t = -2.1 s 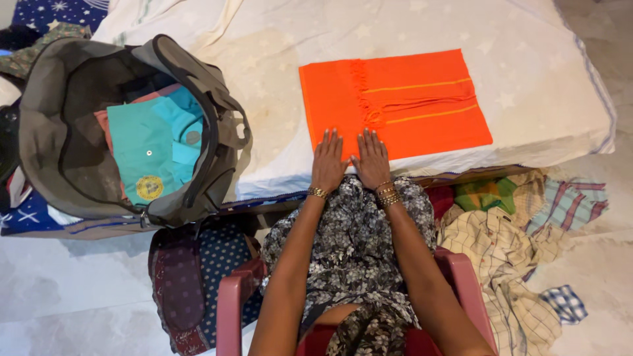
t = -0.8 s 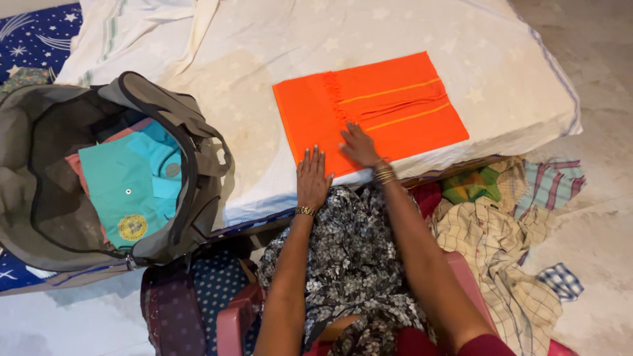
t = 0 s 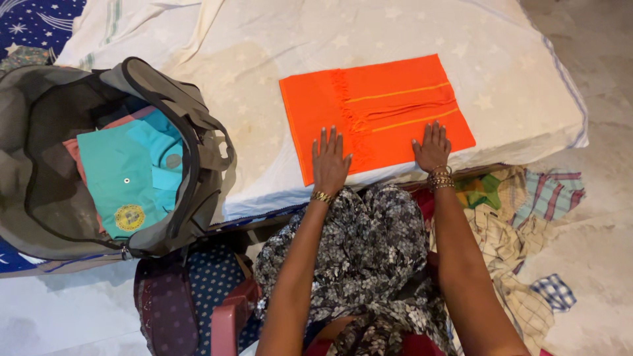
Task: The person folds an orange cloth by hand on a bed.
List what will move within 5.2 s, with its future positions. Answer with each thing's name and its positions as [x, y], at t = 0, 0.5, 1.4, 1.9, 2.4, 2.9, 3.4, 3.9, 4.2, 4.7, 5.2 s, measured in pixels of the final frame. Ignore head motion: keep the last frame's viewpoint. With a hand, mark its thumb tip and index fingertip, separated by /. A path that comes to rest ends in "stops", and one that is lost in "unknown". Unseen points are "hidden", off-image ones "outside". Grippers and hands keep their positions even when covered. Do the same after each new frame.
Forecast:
orange cloth: [376, 118] [376, 118] [365, 118] [350, 117] [351, 120] [359, 122] stops
left hand: [350, 156]/[338, 134] [353, 131]/[337, 110] [351, 159]/[337, 137] [351, 159]/[337, 137] [376, 142]/[367, 126] [382, 87]/[363, 83] [378, 84]/[377, 85] [347, 99]/[343, 101] [376, 90]/[361, 71] [398, 111]/[392, 90] [393, 86]/[386, 65]
right hand: [411, 139]/[428, 120] [412, 139]/[430, 119] [431, 120]/[435, 118] [370, 140]/[370, 138] [411, 123]/[411, 120] [388, 149]/[389, 146] [390, 149]/[392, 143] [376, 161]/[378, 151] [372, 161]/[381, 136] stops

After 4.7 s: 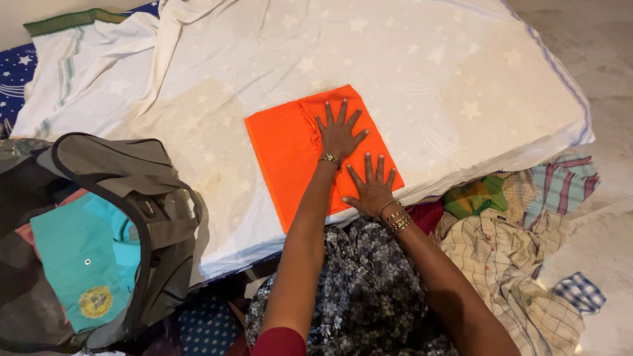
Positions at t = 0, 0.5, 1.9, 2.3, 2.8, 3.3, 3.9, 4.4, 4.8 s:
orange cloth: [323, 156] [323, 156] [319, 151] [283, 160] [280, 167] [291, 164] stops
left hand: [368, 133]/[359, 109] [359, 105]/[349, 83] [342, 161]/[323, 140] [320, 183]/[310, 165] [281, 202]/[276, 189] [305, 161]/[291, 139] [312, 122]/[295, 102] [303, 109]/[285, 91] [307, 99]/[287, 81]
right hand: [341, 200]/[349, 165] [344, 197]/[351, 161] [376, 165]/[383, 160] [283, 206]/[286, 205] [265, 225]/[266, 202] [283, 221]/[285, 193] [291, 221]/[287, 195] [294, 230]/[292, 194] [296, 230]/[292, 195]

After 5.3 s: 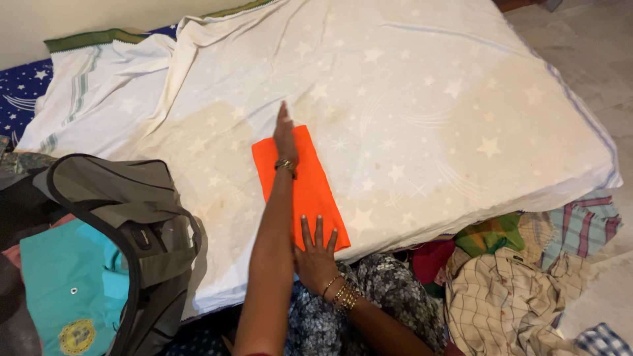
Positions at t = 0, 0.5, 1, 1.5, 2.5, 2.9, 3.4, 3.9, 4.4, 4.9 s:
orange cloth: [300, 190] [300, 190] [300, 190] [300, 190] [300, 190] [293, 184] [291, 187] [310, 249] [315, 259] [304, 216]
left hand: [300, 117]/[290, 100] [317, 183]/[307, 156] [324, 167]/[302, 134] [326, 140]/[302, 113] [282, 212]/[270, 194] [285, 227]/[273, 215] [294, 231]/[269, 220] [289, 264]/[269, 253] [256, 270]/[246, 258] [230, 225]/[207, 223]
right hand: [293, 262]/[292, 229] [287, 268]/[283, 234] [285, 268]/[283, 236] [294, 261]/[293, 233] [294, 258]/[284, 240] [318, 251]/[309, 235] [315, 264]/[311, 241] [352, 292]/[347, 281] [369, 317]/[373, 302] [375, 203]/[396, 191]

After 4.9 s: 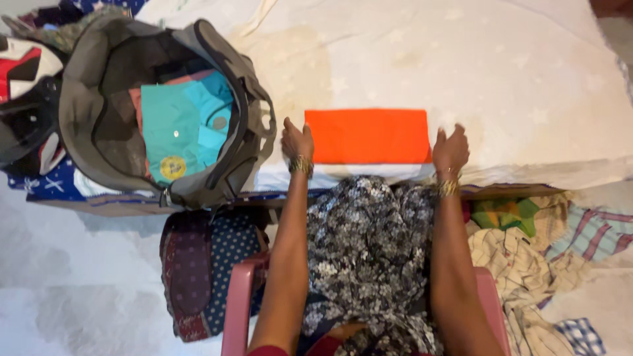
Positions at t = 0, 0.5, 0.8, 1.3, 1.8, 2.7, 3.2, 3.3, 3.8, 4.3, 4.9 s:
left hand: [306, 125]/[287, 120] [365, 145]/[361, 125] [346, 143]/[342, 123] [329, 144]/[328, 125] stops
right hand: [439, 123]/[459, 118] [365, 147]/[374, 125] [382, 144]/[393, 120] [395, 142]/[409, 120] [369, 145]/[381, 121] [362, 122]/[373, 100] [392, 97]/[405, 82] [403, 94]/[416, 79] [374, 127]/[387, 99] [328, 168]/[332, 138] [382, 142]/[389, 118]

